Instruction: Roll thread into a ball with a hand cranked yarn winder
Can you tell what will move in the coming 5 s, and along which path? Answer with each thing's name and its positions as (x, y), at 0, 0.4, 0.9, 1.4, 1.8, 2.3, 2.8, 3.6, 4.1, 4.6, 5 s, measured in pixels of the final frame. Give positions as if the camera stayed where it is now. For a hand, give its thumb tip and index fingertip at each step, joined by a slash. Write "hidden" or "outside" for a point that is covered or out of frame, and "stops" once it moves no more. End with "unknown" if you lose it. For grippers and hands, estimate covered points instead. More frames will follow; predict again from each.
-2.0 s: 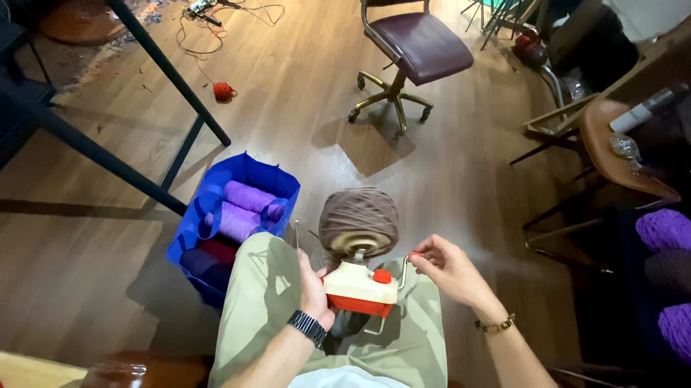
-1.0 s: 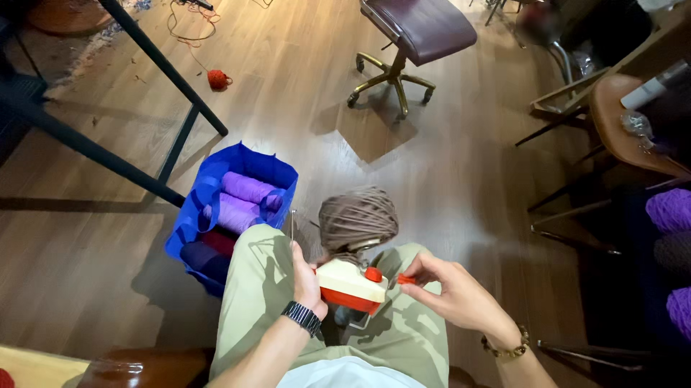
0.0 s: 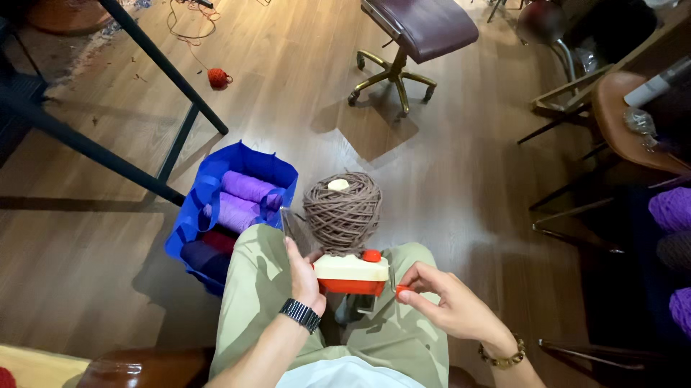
cream and orange yarn winder: (351, 274) (353, 272) (348, 274) (341, 278) (337, 278) (353, 276) (356, 290) (359, 296) (359, 305) (338, 294) (326, 277)
brown yarn ball: (342, 211) (342, 209) (349, 211) (353, 215) (358, 218) (351, 214) (370, 222) (389, 235) (401, 257) (373, 235) (340, 212)
left hand: (287, 240)/(331, 246) (288, 241)/(331, 250) (292, 243)/(331, 253) (291, 248)/(327, 248) (293, 249)/(333, 251) (288, 248)/(329, 252) (302, 243)/(335, 257) (317, 235)/(348, 257) (331, 236)/(360, 267) (298, 230)/(331, 256) (277, 227)/(312, 243)
right hand: (400, 294)/(404, 296) (410, 269)/(407, 277) (367, 271)/(363, 255) (353, 266)/(364, 276) (338, 279)/(341, 278) (331, 315)/(323, 301) (365, 255)/(416, 194) (407, 269)/(436, 195) (359, 241)/(357, 211) (423, 188)/(414, 188) (439, 268)/(443, 284)

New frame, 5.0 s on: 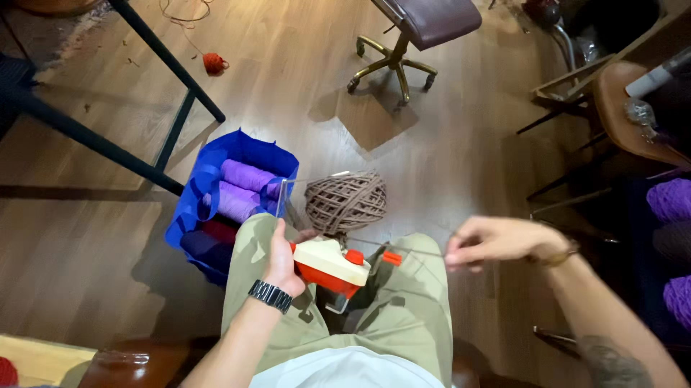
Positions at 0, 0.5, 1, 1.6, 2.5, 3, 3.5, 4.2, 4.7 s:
cream and orange yarn winder: (330, 267) (363, 297) (356, 305) (324, 258) (321, 257) (336, 279) (329, 283) (344, 280) (334, 292)
brown yarn ball: (345, 202) (403, 247) (399, 248) (343, 194) (346, 195) (380, 229) (381, 232) (385, 233) (394, 251)
left hand: (281, 217)/(316, 233) (332, 232)/(361, 261) (335, 245)/(354, 264) (288, 218)/(309, 225) (287, 211)/(311, 224) (315, 222)/(333, 241) (313, 219)/(333, 242) (325, 215)/(342, 242) (326, 219)/(345, 252)
right hand: (446, 259)/(450, 274) (378, 138)/(362, 149) (440, 179)/(441, 191) (498, 184)/(500, 188) (382, 241)/(376, 247) (382, 186)/(375, 183) (444, 205)/(439, 207) (512, 141)/(520, 168) (473, 141)/(472, 140)

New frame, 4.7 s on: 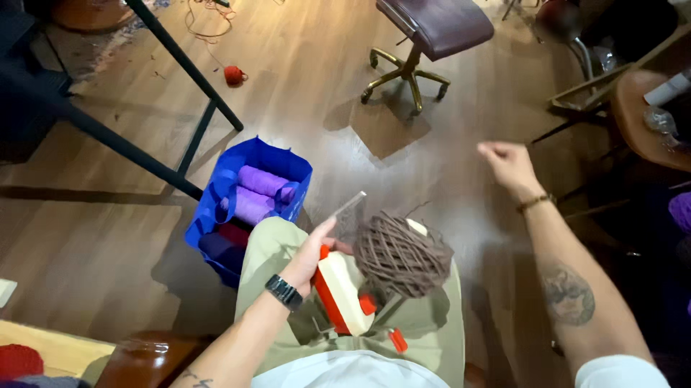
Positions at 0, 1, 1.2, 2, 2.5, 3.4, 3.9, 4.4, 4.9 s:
cream and orange yarn winder: (343, 293) (322, 243) (344, 251) (342, 250) (344, 279) (281, 235) (302, 229) (329, 211) (326, 221)
brown yarn ball: (403, 254) (330, 180) (365, 184) (355, 189) (387, 228) (292, 166) (313, 162) (349, 142) (350, 156)
left hand: (336, 221)/(354, 254) (273, 199)/(305, 215) (301, 196)/(333, 217) (300, 198)/(329, 215) (329, 217)/(346, 223) (221, 190)/(265, 197) (243, 181)/(289, 193) (279, 155)/(321, 177) (279, 164)/(317, 187)
right hand: (482, 147)/(481, 147) (470, 240)/(478, 238) (371, 226)/(359, 219) (376, 261)/(369, 266) (376, 164)/(374, 164) (539, 210)/(540, 212) (593, 197)/(591, 193) (375, 233)/(373, 222) (491, 237)/(488, 247)

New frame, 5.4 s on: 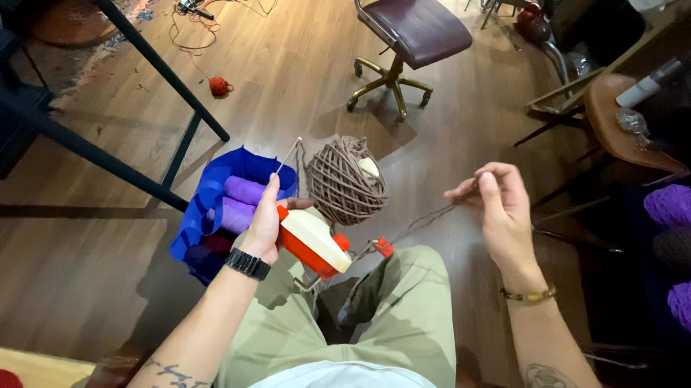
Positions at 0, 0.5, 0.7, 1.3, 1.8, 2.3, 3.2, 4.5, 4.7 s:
cream and orange yarn winder: (314, 242) (303, 245) (297, 230) (293, 245) (326, 244) (330, 241) (345, 244) (356, 250) (359, 253)
brown yarn ball: (347, 181) (335, 185) (314, 170) (327, 184) (356, 177) (350, 174) (358, 180) (377, 174) (381, 174)
left hand: (279, 182)/(297, 187) (265, 177)/(302, 206) (245, 177)/(285, 200) (254, 178)/(291, 208) (285, 182)/(322, 206) (282, 183)/(321, 203) (295, 183)/(330, 193) (315, 193)/(329, 226) (321, 197)/(334, 229)
right hand: (487, 176)/(477, 174) (489, 204)/(476, 210) (592, 297)/(593, 309) (584, 199)/(576, 198) (358, 231)/(357, 222) (357, 228)/(357, 223) (424, 208)/(417, 208) (371, 223)/(369, 209) (359, 225)/(366, 225)

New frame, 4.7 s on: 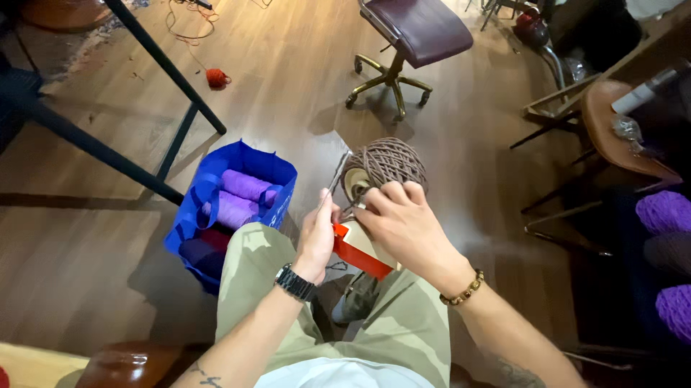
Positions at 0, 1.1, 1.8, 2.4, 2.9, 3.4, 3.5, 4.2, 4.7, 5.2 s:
cream and orange yarn winder: (362, 249) (348, 246) (362, 265) (365, 277) (356, 271) (349, 262) (349, 262) (356, 275) (344, 273) (331, 276)
brown yarn ball: (387, 170) (359, 181) (385, 208) (404, 225) (386, 216) (371, 206) (374, 208) (397, 233) (388, 229) (385, 231)
left hand: (326, 192)/(337, 225) (298, 196)/(334, 212) (318, 208)/(355, 222) (339, 214)/(379, 232) (326, 213)/(356, 231) (322, 206)/(339, 213) (319, 206)/(336, 214) (339, 228)/(346, 212) (325, 208)/(347, 223) (318, 203)/(349, 228)
right hand: (363, 221)/(370, 221) (400, 252)/(414, 255) (368, 160)/(356, 159) (372, 173)/(381, 179) (370, 172)/(370, 176) (395, 225)/(391, 207) (399, 236)/(399, 220) (411, 188)/(412, 183) (421, 204)/(422, 214) (403, 229)/(438, 237)

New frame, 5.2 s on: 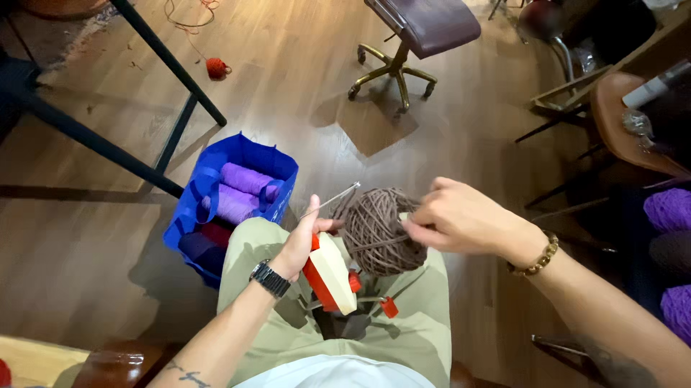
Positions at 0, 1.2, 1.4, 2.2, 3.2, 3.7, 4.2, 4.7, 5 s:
cream and orange yarn winder: (329, 275) (332, 272) (335, 275) (316, 245) (311, 223) (321, 214) (317, 205) (332, 215) (340, 216)
brown yarn ball: (384, 231) (386, 222) (389, 227) (340, 180) (327, 154) (340, 133) (329, 124) (348, 136) (354, 140)
left hand: (316, 201)/(348, 226) (308, 208)/(344, 227) (312, 205)/(347, 231) (268, 190)/(314, 205) (257, 181)/(301, 193) (279, 167)/(322, 179) (270, 167)/(306, 173) (267, 156)/(316, 162) (274, 159)/(322, 164)
right hand: (403, 229)/(439, 237) (421, 218)/(419, 215) (403, 243)/(411, 235) (431, 229)/(447, 245) (432, 232)/(425, 204) (342, 195)/(342, 182) (380, 193)/(376, 186) (425, 162)/(391, 180) (389, 192)/(409, 216)

